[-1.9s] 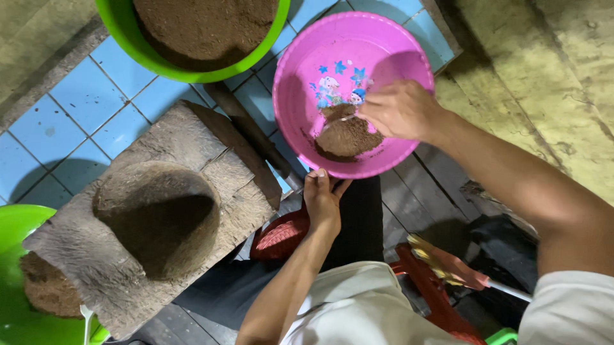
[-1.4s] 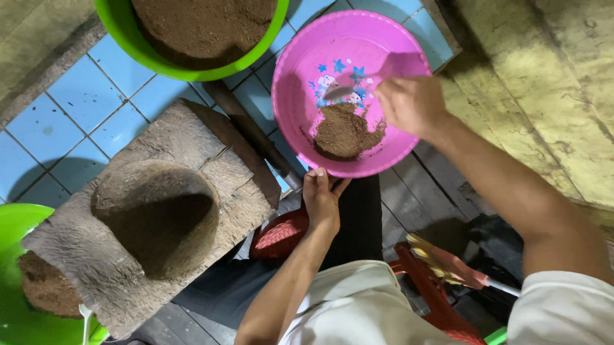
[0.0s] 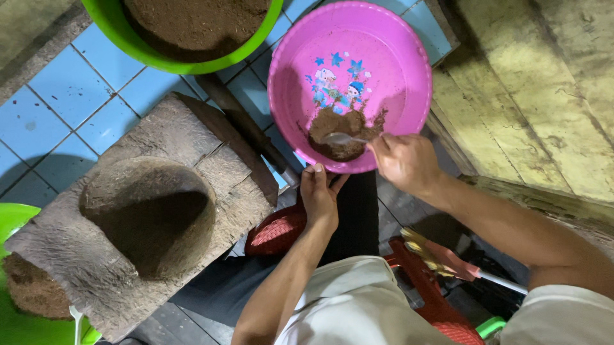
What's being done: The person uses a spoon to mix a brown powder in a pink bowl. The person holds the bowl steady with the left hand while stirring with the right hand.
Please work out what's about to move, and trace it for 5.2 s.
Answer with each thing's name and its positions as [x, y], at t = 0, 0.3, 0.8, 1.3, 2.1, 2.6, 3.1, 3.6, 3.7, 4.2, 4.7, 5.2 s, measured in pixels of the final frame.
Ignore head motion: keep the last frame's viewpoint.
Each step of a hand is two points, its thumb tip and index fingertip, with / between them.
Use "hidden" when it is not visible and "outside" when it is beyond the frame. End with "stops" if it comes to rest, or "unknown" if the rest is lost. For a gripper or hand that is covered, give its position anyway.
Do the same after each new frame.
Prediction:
metal spoon: [355, 140] [360, 106] [406, 129] [416, 112] [393, 121] [379, 146] [360, 142] [379, 101] [374, 110] [352, 143] [362, 119] [340, 97]
right hand: [376, 147]/[381, 150] [384, 118]/[390, 124] [434, 138]/[438, 141] [435, 127]/[444, 134] [424, 138]/[420, 134] [401, 152]/[395, 152] [376, 142]/[368, 141] [407, 117]/[401, 111] [399, 126]/[397, 122] [364, 147]/[358, 144] [386, 123]/[379, 124] [352, 99]/[342, 101]

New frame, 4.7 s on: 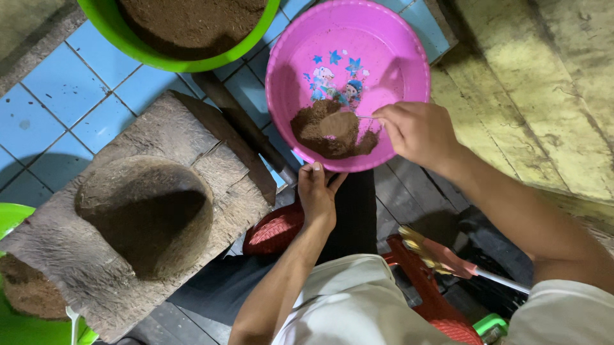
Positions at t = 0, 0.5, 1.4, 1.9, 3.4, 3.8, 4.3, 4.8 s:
metal spoon: [360, 118] [338, 95] [357, 91] [354, 99] [355, 148] [357, 129] [362, 117] [353, 127]
left hand: [315, 163]/[319, 164] [316, 163]/[319, 166] [315, 162]/[319, 165] [315, 163]/[319, 165] [327, 166]/[319, 164] stops
right hand: [384, 121]/[377, 122] [350, 97]/[340, 99] [386, 107]/[382, 99] [380, 113]/[375, 108] [384, 159]/[380, 155] [385, 147]/[382, 141] [387, 136]/[384, 130] [385, 148]/[378, 139]

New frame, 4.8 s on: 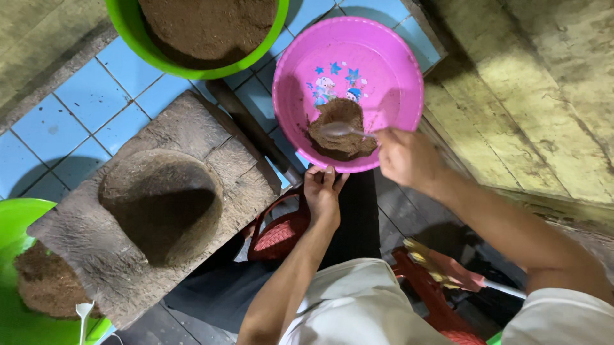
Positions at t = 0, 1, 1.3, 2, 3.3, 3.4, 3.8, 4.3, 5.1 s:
metal spoon: [353, 131] [341, 144] [342, 134] [355, 114] [339, 123] [341, 116] [353, 99] [367, 85] [367, 87]
right hand: [384, 150]/[377, 142] [369, 161]/[364, 149] [370, 153]/[363, 142] [382, 136]/[373, 127] [368, 144]/[360, 135] [368, 140]/[363, 131] [380, 122]/[371, 113] [389, 109]/[382, 99] [390, 113]/[383, 101]

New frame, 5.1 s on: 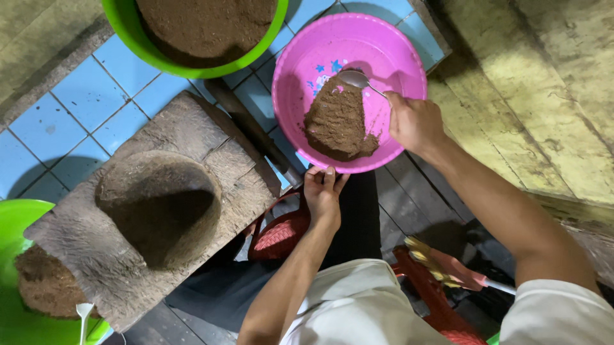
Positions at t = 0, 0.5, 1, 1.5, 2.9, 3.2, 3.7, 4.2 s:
metal spoon: [369, 86] [362, 88] [365, 114] [355, 155] [370, 121] [374, 114] [378, 99] [382, 87]
right hand: [392, 113]/[385, 100] [386, 113]/[377, 101] [394, 128]/[379, 122] [383, 168]/[375, 161] [396, 142]/[389, 131] [398, 136]/[391, 124] [401, 124]/[393, 111] [403, 115]/[397, 102]

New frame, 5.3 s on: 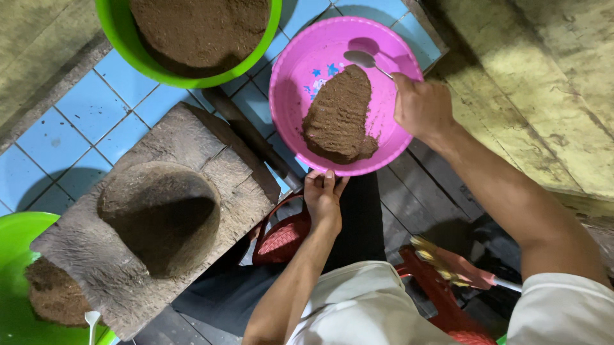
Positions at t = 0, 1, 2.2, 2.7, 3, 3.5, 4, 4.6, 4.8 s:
metal spoon: [376, 67] [358, 75] [353, 134] [351, 126] [354, 129] [367, 126] [375, 120] [384, 111] [386, 107]
right hand: [400, 95]/[393, 81] [384, 101]/[374, 88] [379, 156]/[368, 141] [374, 151]/[370, 141] [373, 156]/[370, 142] [386, 155]/[382, 138] [395, 152]/[390, 134] [401, 142]/[395, 126] [403, 137]/[397, 122]

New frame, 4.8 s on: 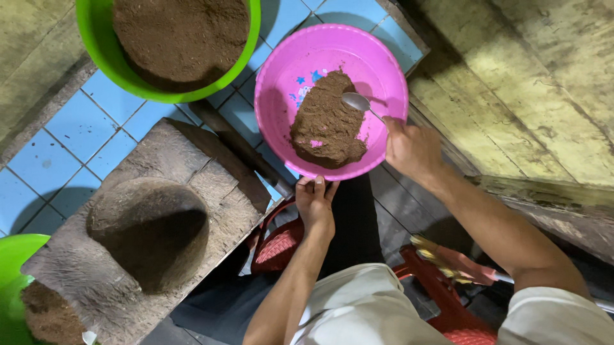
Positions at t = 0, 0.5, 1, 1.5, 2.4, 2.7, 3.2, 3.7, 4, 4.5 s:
metal spoon: [371, 110] [373, 103] [377, 95] [379, 83] [349, 118] [349, 114] [353, 95] [356, 88] [349, 102] [342, 124]
right hand: [390, 138]/[383, 124] [395, 128]/[388, 115] [395, 123]/[391, 108] [397, 111]/[392, 96] [374, 141]/[364, 129] [374, 132]/[366, 125] [378, 120]/[371, 110] [379, 111]/[374, 100] [375, 123]/[367, 117] [370, 138]/[360, 134]

